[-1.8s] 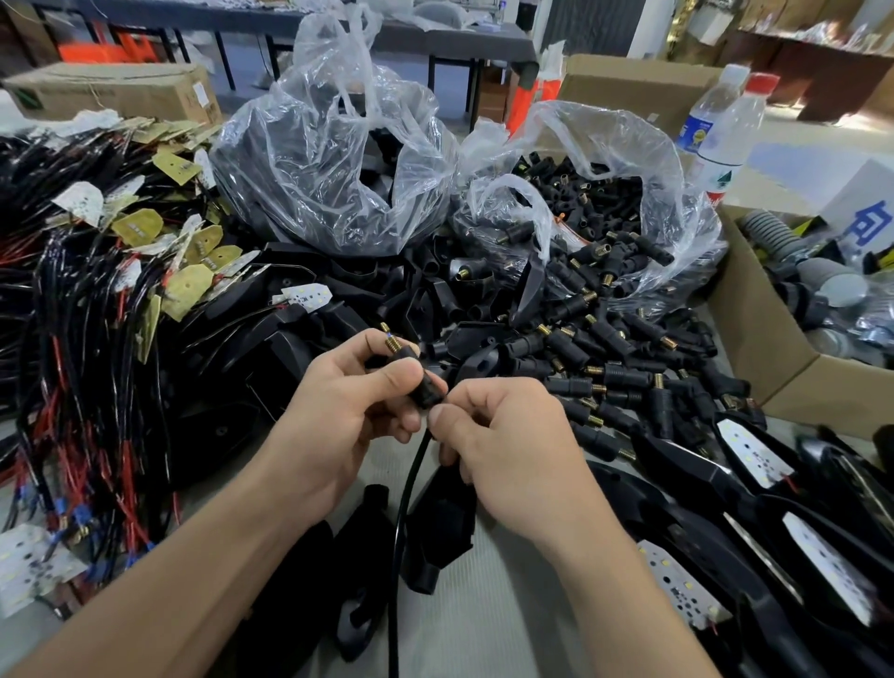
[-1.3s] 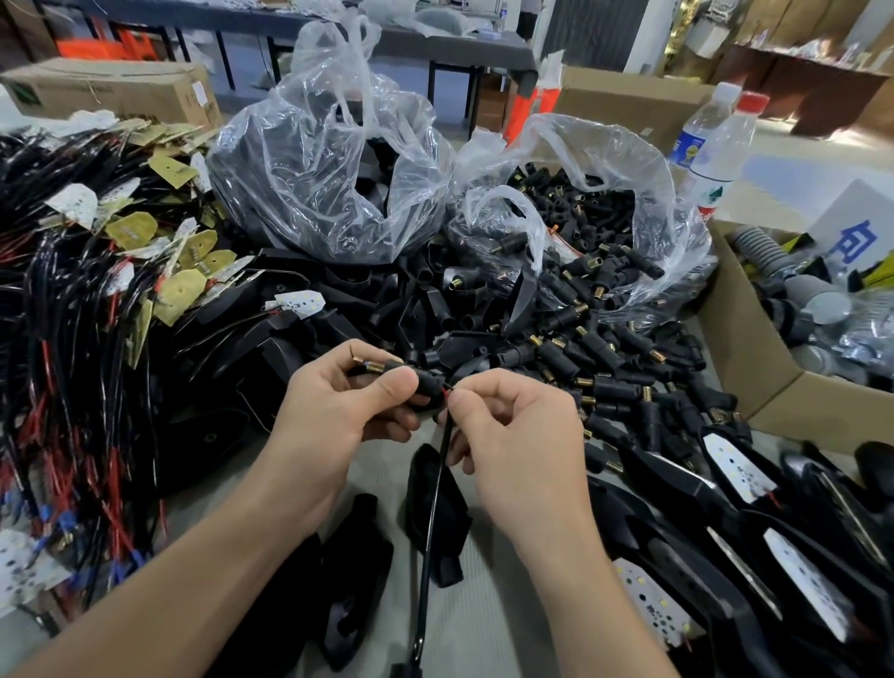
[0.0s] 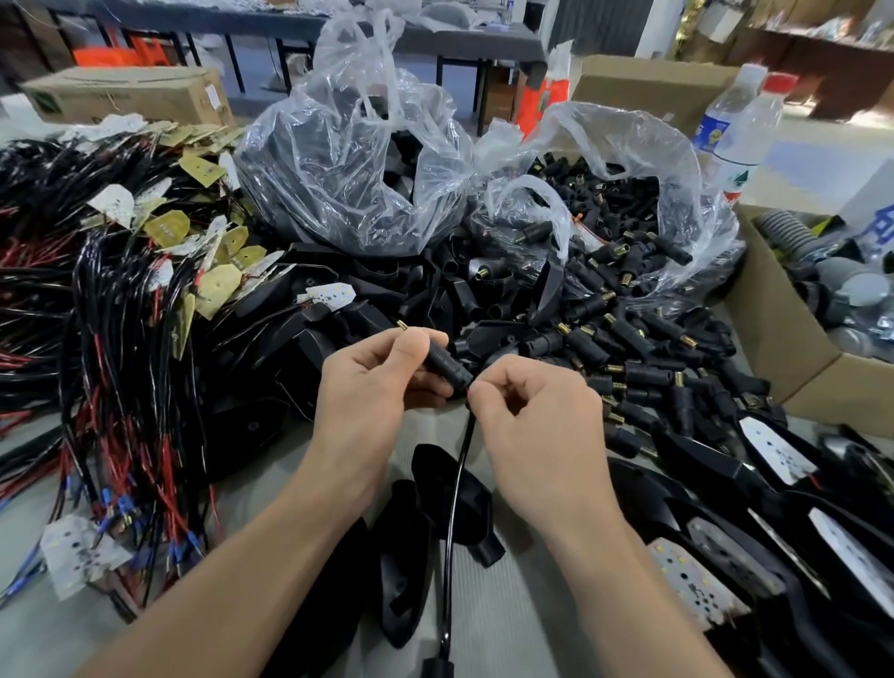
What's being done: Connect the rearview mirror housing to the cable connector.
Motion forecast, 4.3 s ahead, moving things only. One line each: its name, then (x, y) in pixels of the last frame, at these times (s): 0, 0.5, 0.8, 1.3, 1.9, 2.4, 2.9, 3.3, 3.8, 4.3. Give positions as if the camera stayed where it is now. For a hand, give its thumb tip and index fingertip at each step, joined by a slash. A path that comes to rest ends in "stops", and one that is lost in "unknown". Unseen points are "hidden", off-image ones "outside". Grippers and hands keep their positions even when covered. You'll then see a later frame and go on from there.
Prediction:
black connector with brass tip: (446, 365) (438, 365) (441, 373) (448, 367) (430, 370) (435, 385) (422, 394) (428, 369) (430, 381) (431, 379)
black mirror housing with LED board and cable: (437, 670) (441, 660) (451, 657) (450, 668) outside outside (455, 672) outside outside outside
left hand: (419, 331)/(455, 344) (409, 339)/(446, 345) (420, 332)/(450, 351) (424, 331)/(444, 346) (408, 328)/(419, 358) (431, 341)/(427, 370) (415, 355)/(414, 373) (435, 377)/(433, 351) (422, 357)/(411, 379) (428, 360)/(398, 386)
right hand: (480, 384)/(482, 412) (474, 383)/(480, 416) (470, 388)/(477, 416) (482, 387)/(473, 391) (462, 397)/(451, 405) (460, 404)/(453, 408) (450, 411)/(448, 425) (452, 410)/(445, 412) (455, 399)/(444, 399) (450, 395)/(444, 420)

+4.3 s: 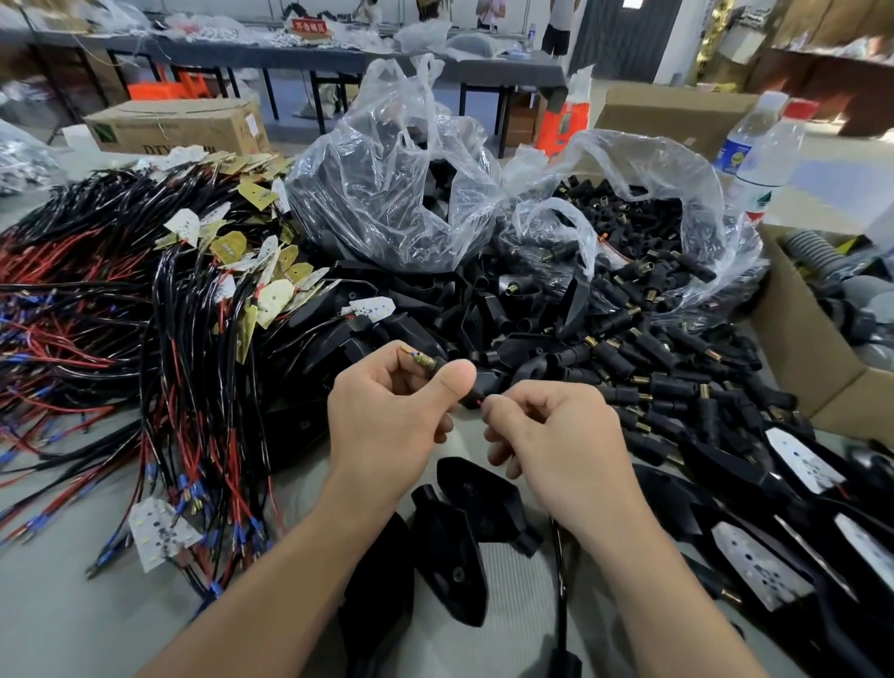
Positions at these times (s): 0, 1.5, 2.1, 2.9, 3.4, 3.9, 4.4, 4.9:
black connector with brass tip: (472, 383) (472, 386) (416, 356) (451, 392) (481, 370) (587, 330) (571, 376) (584, 349)
black mirror housing with LED board and cable: (564, 665) (556, 658) (556, 647) (549, 633) (528, 499) (503, 401) (491, 376) (458, 370)
left hand: (471, 364)/(440, 389) (433, 332)/(453, 344) (361, 312)/(396, 337) (381, 316)/(412, 347) (305, 283)/(338, 293) (506, 437)/(491, 379) (505, 420)/(497, 349) (449, 369)/(448, 356)
right hand: (487, 399)/(482, 421) (467, 399)/(469, 427) (471, 403)/(466, 415) (455, 401)/(462, 445) (477, 391)/(481, 420) (561, 346)/(539, 335) (547, 352)/(554, 371) (599, 333)/(571, 344)

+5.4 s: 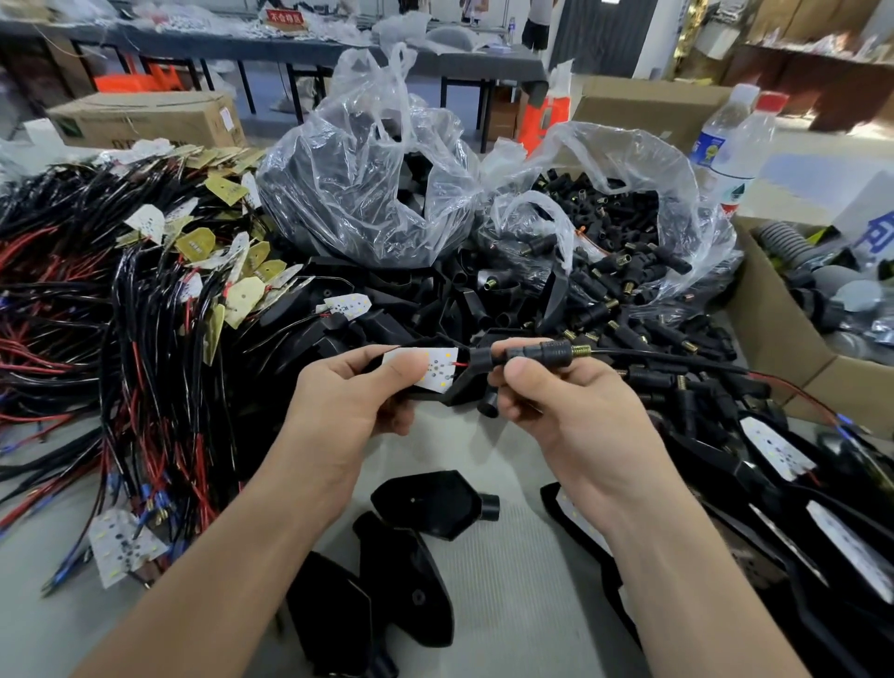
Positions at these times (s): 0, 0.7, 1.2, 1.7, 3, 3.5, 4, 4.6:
black connector with brass tip: (548, 354) (508, 352) (501, 361) (503, 358) (520, 367) (498, 358) (505, 369) (505, 368)
black mirror housing with LED board and cable: (426, 369) (407, 359) (404, 363) (411, 362) (420, 371) (411, 368) (410, 368) (424, 371)
left hand: (424, 359)/(429, 359) (405, 346)/(407, 344) (406, 353)/(402, 333) (409, 348)/(412, 342) (426, 363)/(432, 354) (411, 362)/(427, 357) (408, 354)/(419, 348) (426, 351)/(450, 354)
right hand: (503, 372)/(490, 356) (530, 349)/(538, 367) (519, 367)/(535, 372) (522, 349)/(528, 365) (540, 333)/(526, 389) (515, 363)/(509, 354) (517, 357)/(530, 382) (509, 348)/(499, 373)

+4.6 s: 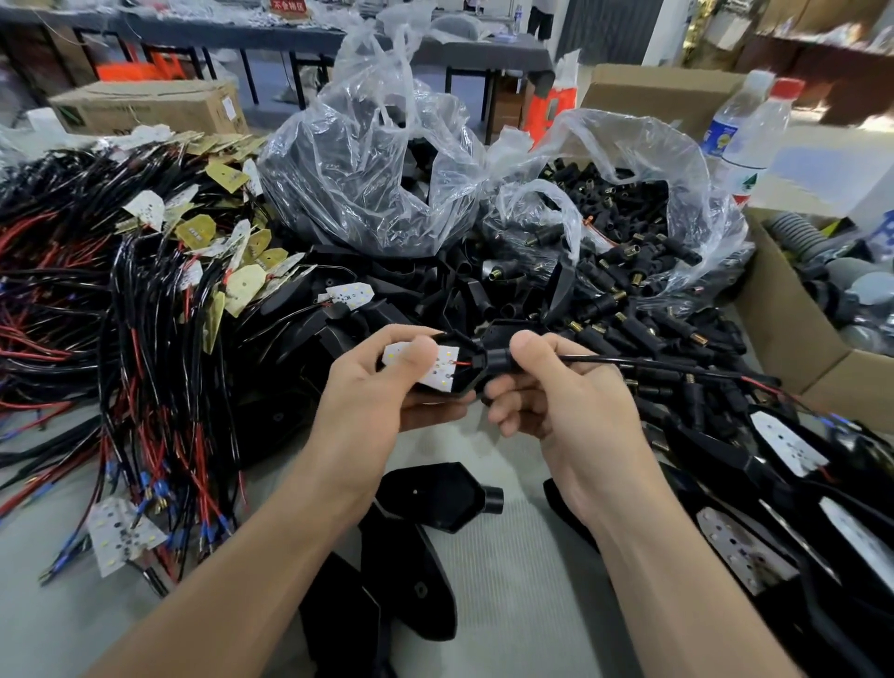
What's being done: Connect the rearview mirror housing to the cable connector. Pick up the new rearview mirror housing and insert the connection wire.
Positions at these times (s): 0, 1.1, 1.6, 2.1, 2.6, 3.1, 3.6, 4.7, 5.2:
black connector with brass tip: (508, 361) (503, 338) (759, 317) hidden hidden hidden hidden hidden hidden
black mirror housing with LED board and cable: (426, 363) (429, 351) (590, 306) (723, 446) (787, 441) stops
black plastic mirror housing: (436, 496) (436, 496) (436, 496) (436, 496) (417, 431) (439, 450) hidden (471, 449) (471, 449)
black and red wire with LED board: hidden hidden hidden hidden hidden hidden (246, 324) (561, 330) (571, 344)
left hand: (428, 342)/(453, 345) (413, 356)/(422, 346) (582, 309)/(598, 315) (531, 475)/(560, 447) (415, 437)/(427, 411) (446, 415)/(442, 382) (241, 355)/(233, 331) (448, 446)/(462, 448) (453, 455)/(447, 388)
right hand: (513, 340)/(502, 365) (562, 313)/(557, 390) (826, 341)/(757, 301) (781, 551)/(759, 510) (503, 462)/(475, 444) (550, 427)/(527, 412) (335, 366)/(315, 328) (510, 283)/(509, 289) (557, 373)/(548, 364)

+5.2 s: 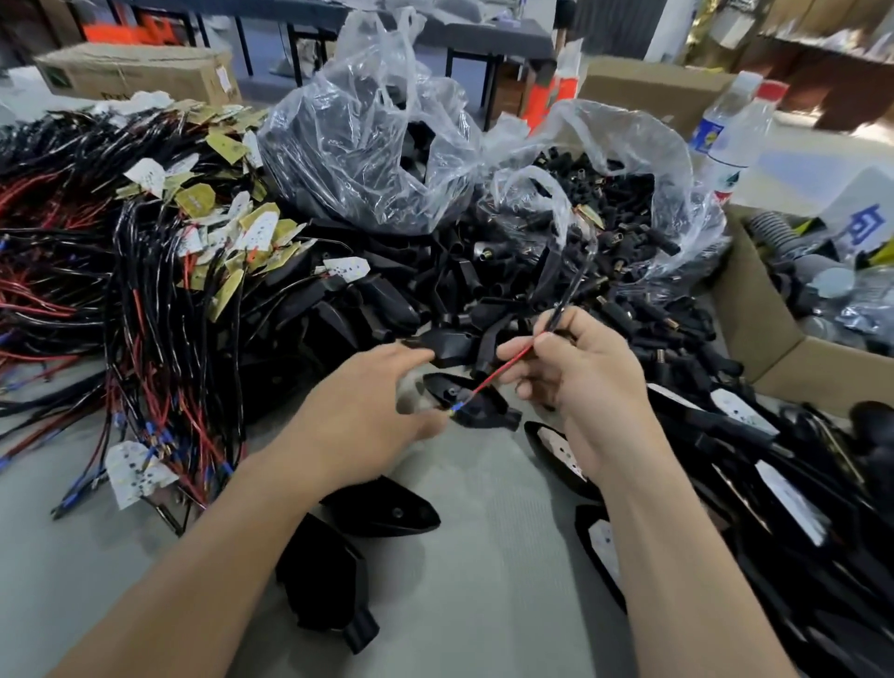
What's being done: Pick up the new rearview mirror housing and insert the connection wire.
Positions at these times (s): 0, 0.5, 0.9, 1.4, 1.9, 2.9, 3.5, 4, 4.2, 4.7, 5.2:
black plastic mirror housing: (469, 401) (465, 397) (467, 387) (449, 362) (489, 340) (448, 340) (479, 378) (466, 360) (465, 359) (468, 349) (423, 313)
black and red wire with LED board: (556, 319) (532, 329) (499, 339) (491, 339) (494, 354) (492, 357) (559, 312) (572, 306) (569, 307) (523, 316) (448, 341)
left hand: (442, 418)/(439, 358) (459, 412)/(459, 376) (468, 390)/(491, 357) (421, 343)/(426, 314) (423, 326)/(440, 306) (451, 360)/(461, 338) (471, 398)/(490, 383) (468, 382)/(480, 349) (448, 370)/(480, 354) (457, 362)/(485, 344) (401, 319)/(450, 320)
right hand: (542, 345)/(533, 335) (532, 361)/(517, 363) (495, 369)/(481, 368) (487, 367)/(483, 373) (461, 367)/(455, 354) (492, 363)/(494, 374) (529, 321)/(534, 327) (540, 314)/(543, 327) (540, 316)/(545, 334) (473, 355)/(488, 369) (434, 384)/(442, 289)

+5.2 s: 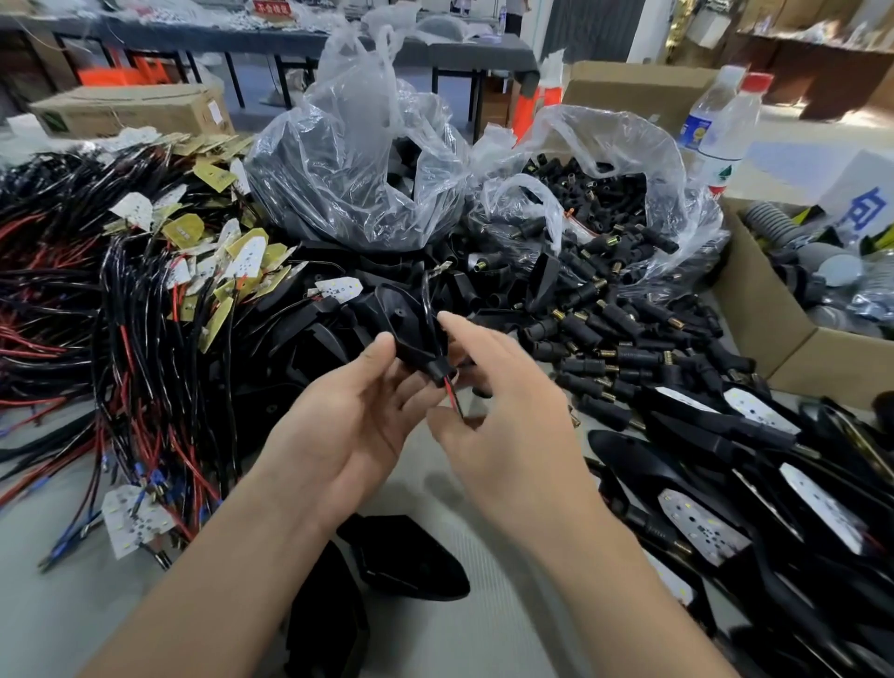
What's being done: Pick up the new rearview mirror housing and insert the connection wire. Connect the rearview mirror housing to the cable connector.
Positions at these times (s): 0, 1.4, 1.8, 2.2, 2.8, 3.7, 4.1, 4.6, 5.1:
black plastic mirror housing: (409, 330) (390, 299) (392, 303) (376, 298) (377, 320) (335, 315) (477, 441) (570, 607) (556, 612)
black and red wire with LED board: (441, 356) (484, 394) (492, 393) (497, 388) (498, 388) (466, 345) (565, 364) (442, 419) (406, 466)
left hand: (391, 337)/(442, 334) (370, 312)/(426, 294) (385, 311)/(425, 311) (379, 324)/(409, 280) (380, 336)/(394, 274) (323, 317)/(341, 316) (460, 479)/(493, 422) (378, 337)/(410, 338) (357, 337)/(362, 314)
right hand: (430, 402)/(431, 303) (435, 385)/(438, 404) (449, 362)/(429, 395) (447, 368)/(443, 368) (447, 369)/(440, 376) (503, 346)/(482, 382) (574, 319)/(563, 298) (455, 437)/(445, 423) (508, 366)/(514, 368)

